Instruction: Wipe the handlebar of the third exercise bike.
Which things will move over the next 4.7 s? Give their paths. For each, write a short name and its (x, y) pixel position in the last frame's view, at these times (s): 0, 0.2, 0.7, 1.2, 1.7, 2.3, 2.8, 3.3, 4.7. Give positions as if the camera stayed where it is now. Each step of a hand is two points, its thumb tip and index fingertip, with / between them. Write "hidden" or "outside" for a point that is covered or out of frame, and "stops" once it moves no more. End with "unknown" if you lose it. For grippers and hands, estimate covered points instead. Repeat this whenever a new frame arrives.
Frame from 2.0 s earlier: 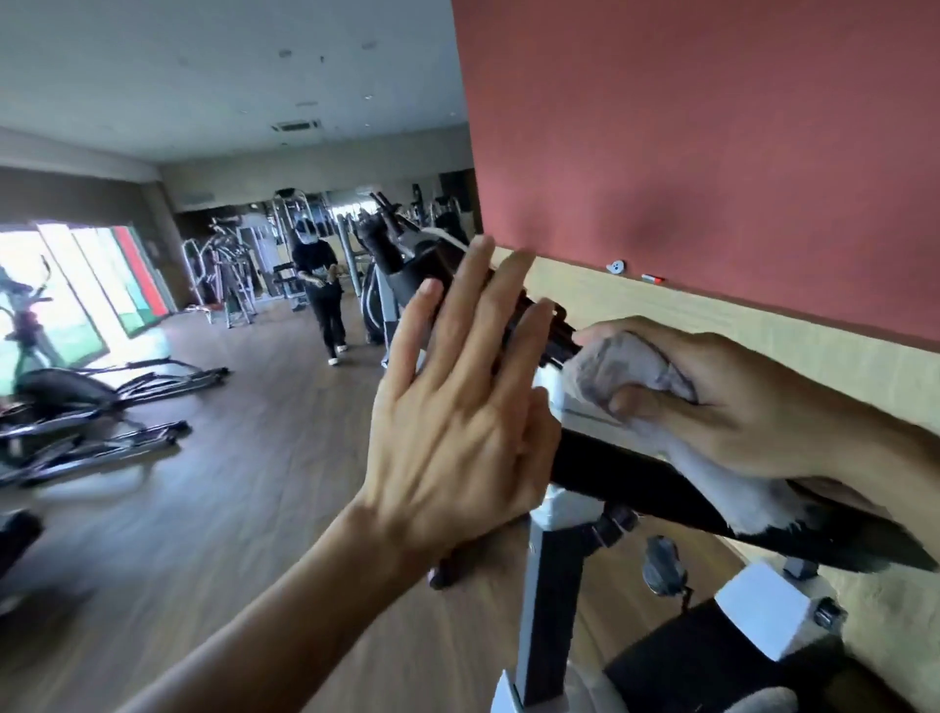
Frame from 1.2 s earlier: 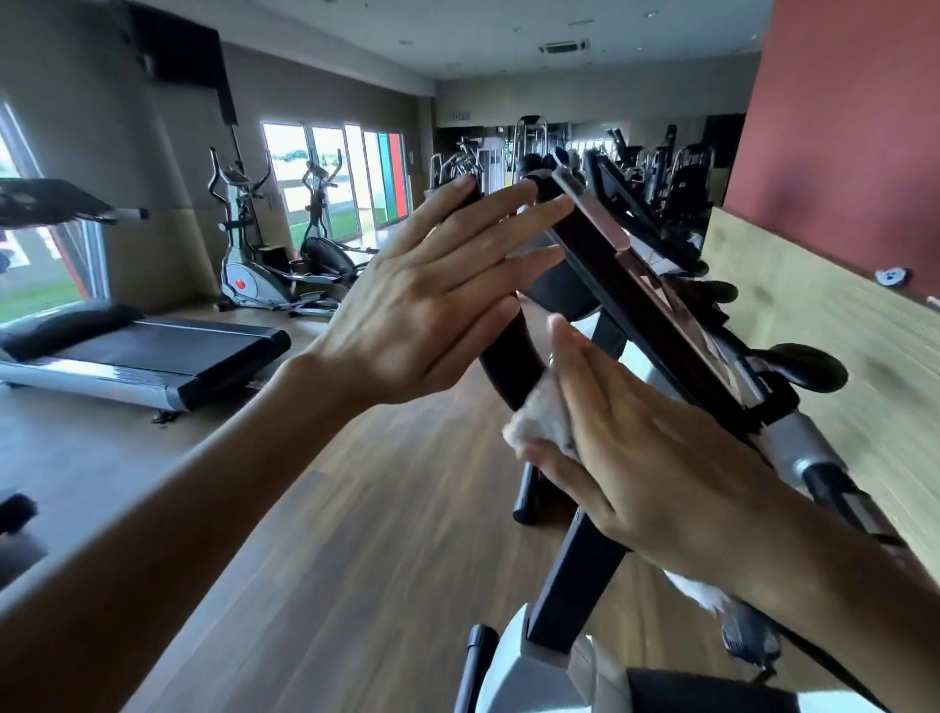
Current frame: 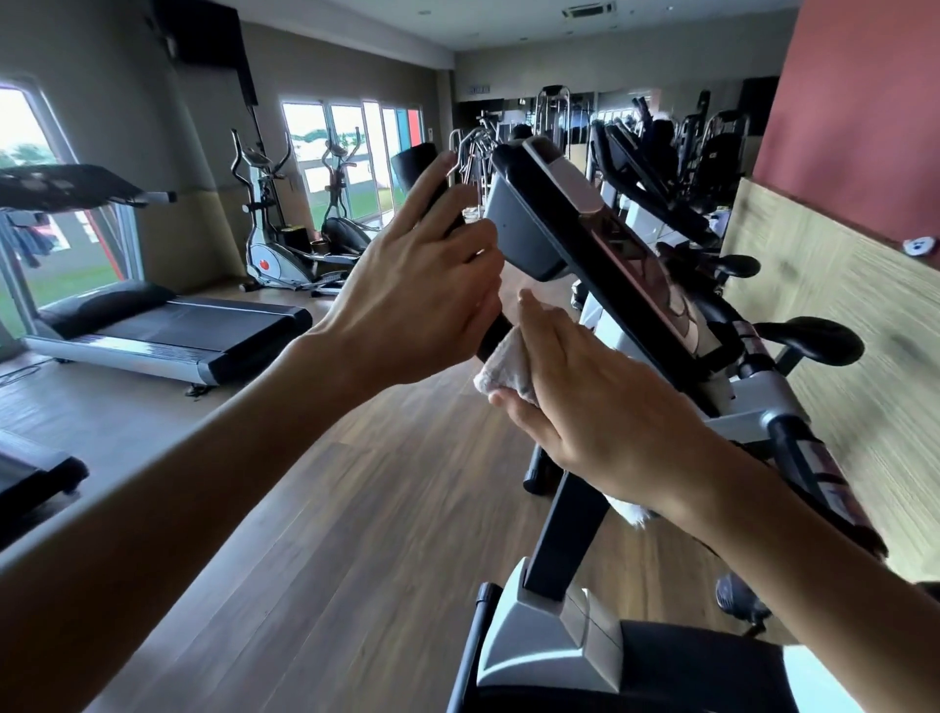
light grey cleaning cloth: (508, 370) (559, 407) (557, 406) (543, 388) (546, 386) (683, 333) (689, 452) (683, 503) (728, 501)
left hand: (489, 260)/(465, 269) (491, 265)/(460, 270) (510, 282)/(464, 286) (512, 282)/(480, 289) (520, 282)/(486, 298) (522, 306)/(500, 318) (570, 339)/(575, 351) (557, 346)/(566, 356) (575, 366)/(540, 322)
right hand: (494, 392)/(523, 295) (548, 431)/(560, 328) (533, 421)/(544, 321) (521, 405)/(534, 309) (524, 407)/(539, 303) (658, 321)/(664, 275) (705, 453)/(649, 361) (716, 530)/(631, 434) (784, 524)/(703, 409)

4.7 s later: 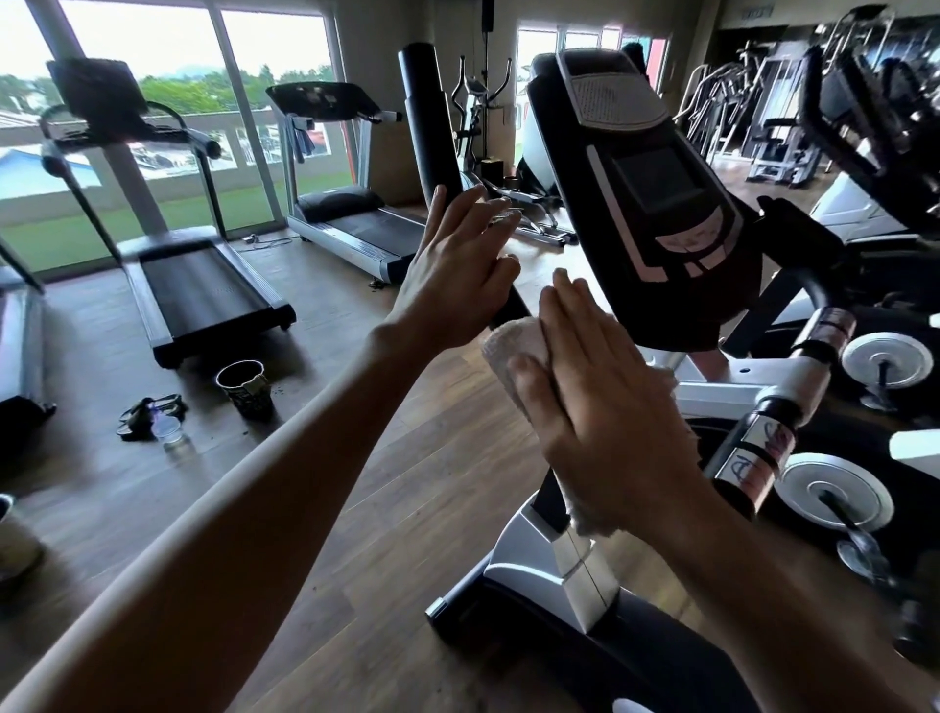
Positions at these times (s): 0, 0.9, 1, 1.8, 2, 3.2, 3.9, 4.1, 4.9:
light grey cleaning cloth: (517, 356) (518, 370) (519, 348) (564, 419) (561, 391) (745, 415) (654, 509) (651, 508) (668, 536)
left hand: (504, 255)/(506, 219) (503, 253)/(513, 220) (502, 254)/(514, 221) (502, 250)/(493, 271) (501, 250)/(495, 269) (564, 294)/(568, 302) (571, 328)/(569, 357) (584, 327)/(564, 365) (576, 320)/(556, 351)
right hand: (528, 371)/(551, 294) (517, 373)/(518, 349) (518, 354)/(528, 337) (550, 445)/(593, 357) (546, 385)/(583, 318) (711, 390)/(728, 360) (609, 522)/(647, 385) (615, 515)/(648, 390) (643, 537)/(654, 466)

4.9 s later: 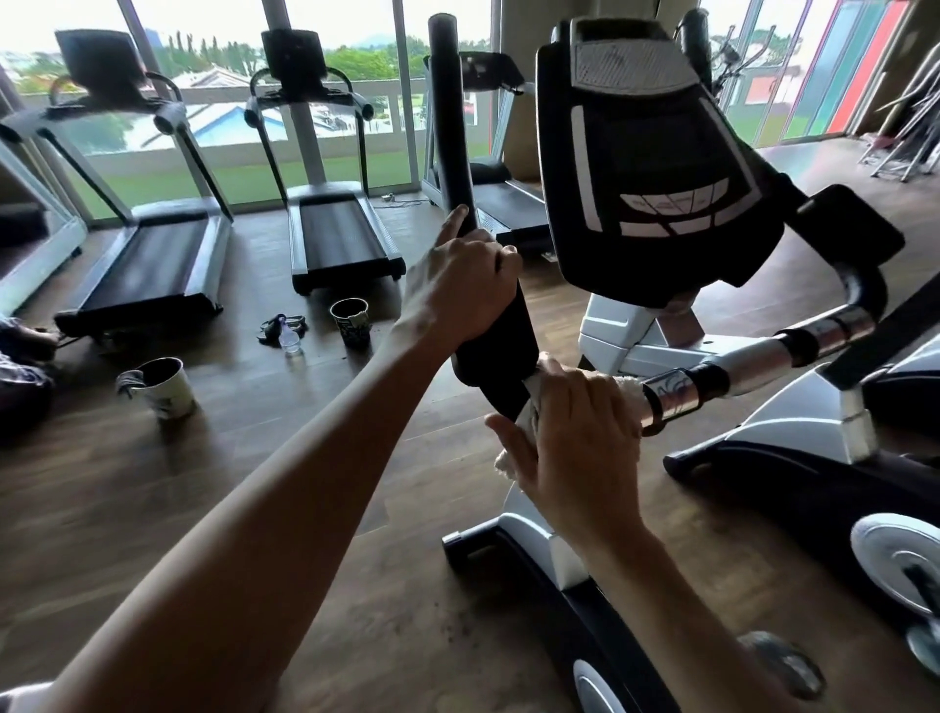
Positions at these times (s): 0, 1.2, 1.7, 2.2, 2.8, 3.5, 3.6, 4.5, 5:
light grey cleaning cloth: (526, 426) (589, 423) (577, 444) (626, 385) (627, 398) (645, 377) (646, 380) (583, 413) (559, 439)
left hand: (503, 248)/(498, 278) (516, 282)/(490, 244) (514, 283)/(488, 253) (517, 286)/(486, 257) (521, 284)/(494, 268) (522, 287)/(497, 268) (521, 290)/(497, 272) (516, 266)/(516, 261) (491, 254)/(504, 252)
right hand: (493, 411)/(544, 379) (598, 387)/(583, 372) (576, 418)/(562, 391) (640, 374)/(623, 357) (634, 381)/(608, 369) (656, 374)/(632, 354) (664, 376)/(638, 354) (580, 386)/(572, 376) (568, 413)/(545, 382)

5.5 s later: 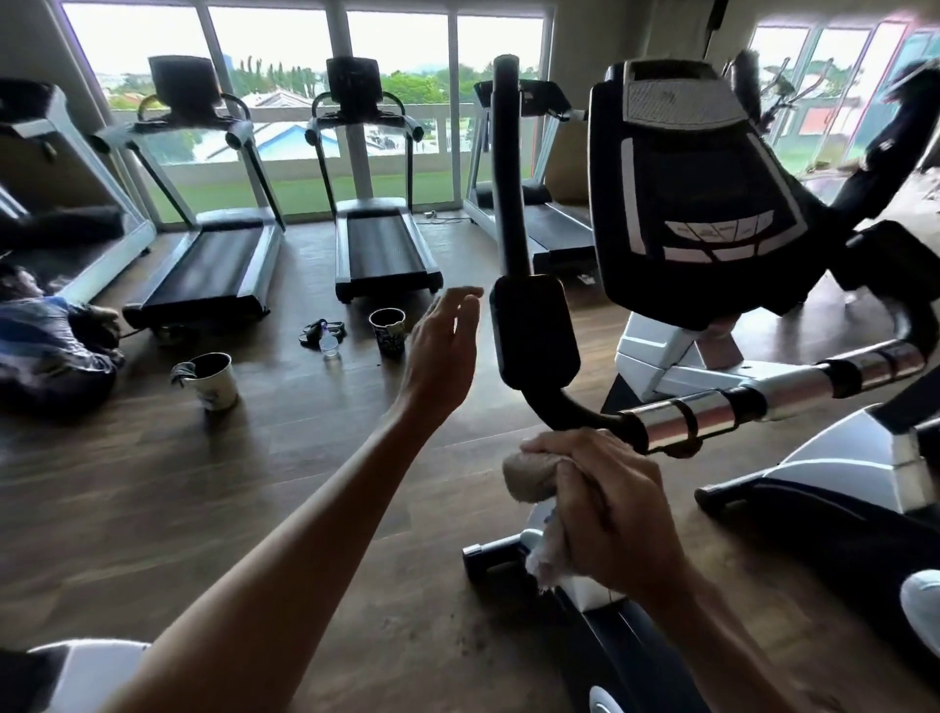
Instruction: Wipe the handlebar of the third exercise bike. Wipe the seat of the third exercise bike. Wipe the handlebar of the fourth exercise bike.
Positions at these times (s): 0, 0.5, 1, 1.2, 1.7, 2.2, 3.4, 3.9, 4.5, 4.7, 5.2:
light grey cleaning cloth: (543, 500) (335, 428) (296, 338) (308, 315) (374, 251) (463, 236) (698, 249) (803, 264) (879, 294) (920, 302) outside
left hand: (464, 306)/(480, 307) (290, 389)/(295, 396) (251, 336)/(255, 345) (273, 314)/(274, 324) (355, 258)/(354, 265) (462, 237)/(460, 243) (724, 253)/(727, 261) (821, 271)/(802, 282) (906, 283)/(904, 313) outside outside
right hand: (556, 456)/(520, 445) (345, 396)/(331, 398) (305, 310)/(298, 313) (315, 288)/(310, 292) (379, 236)/(377, 239) (471, 223)/(474, 228) (714, 238)/(721, 246) (817, 252)/(840, 260) (910, 255)/(925, 295) outside outside

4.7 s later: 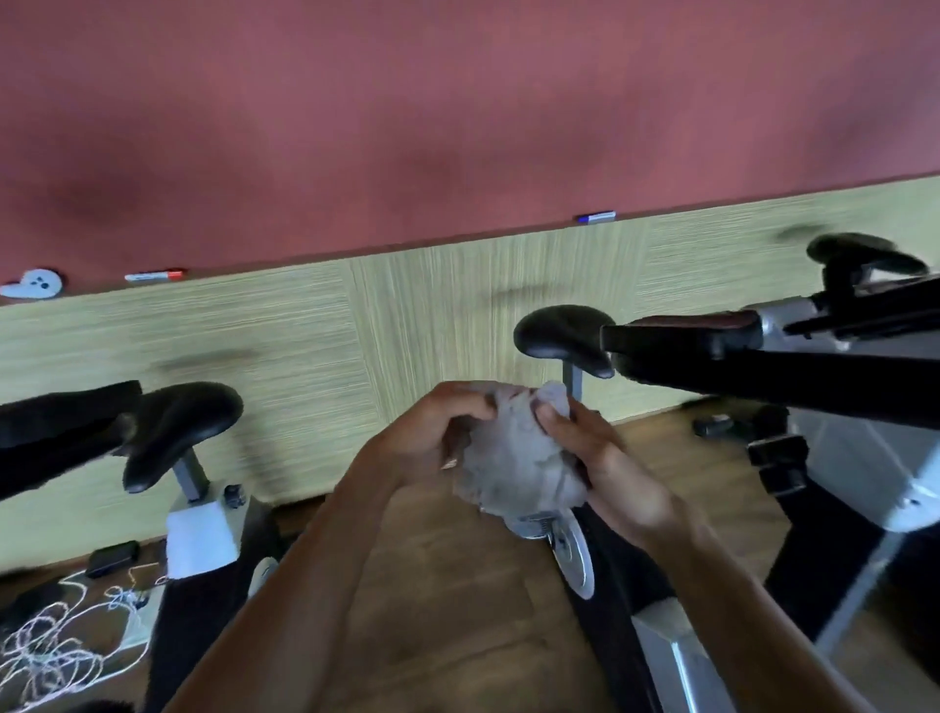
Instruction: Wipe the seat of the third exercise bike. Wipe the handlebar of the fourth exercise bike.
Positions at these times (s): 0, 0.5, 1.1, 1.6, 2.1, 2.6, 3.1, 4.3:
light grey cleaning cloth: (517, 453) (517, 357) (565, 256) (658, 205) (896, 142) hidden hidden hidden
left hand: (499, 420)/(531, 406) (515, 306)/(532, 334) (577, 236)/(585, 251) (682, 180)/(699, 203) outside unknown
right hand: (538, 402)/(513, 403) (512, 338)/(514, 330) (557, 257)/(574, 252) (663, 203)/(677, 197) (867, 129)/(914, 105) unknown

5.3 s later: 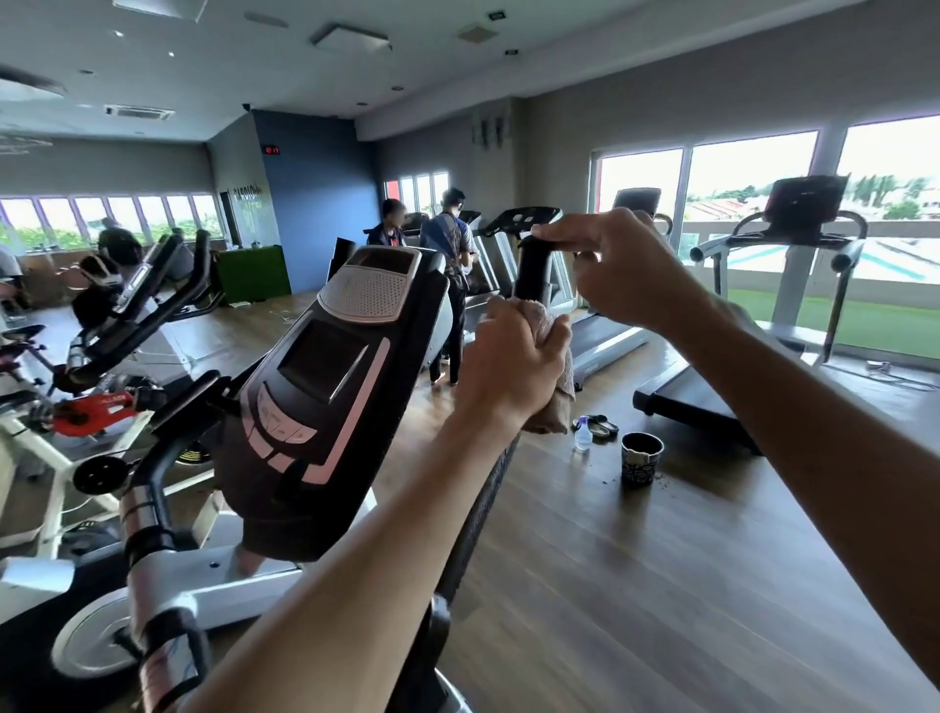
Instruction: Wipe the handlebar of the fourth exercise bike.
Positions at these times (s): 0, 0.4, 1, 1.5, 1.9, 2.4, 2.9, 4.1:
light grey cleaning cloth: (546, 360) (550, 367) (549, 318) (545, 345) (547, 345) (539, 340) (517, 286) (521, 315)
left hand: (568, 307)/(527, 313) (566, 331)/(529, 333) (574, 273)/(530, 291) (555, 311)/(538, 328) (547, 317)/(548, 328) (546, 300)/(523, 307) (517, 256)/(528, 231) (501, 296)/(572, 259)
right hand: (589, 265)/(539, 231) (591, 269)/(538, 234) (579, 250)/(535, 232) (542, 252)/(518, 236) (539, 249)/(516, 232) (525, 256)/(536, 232) (532, 257)/(552, 227) (521, 280)/(543, 228)

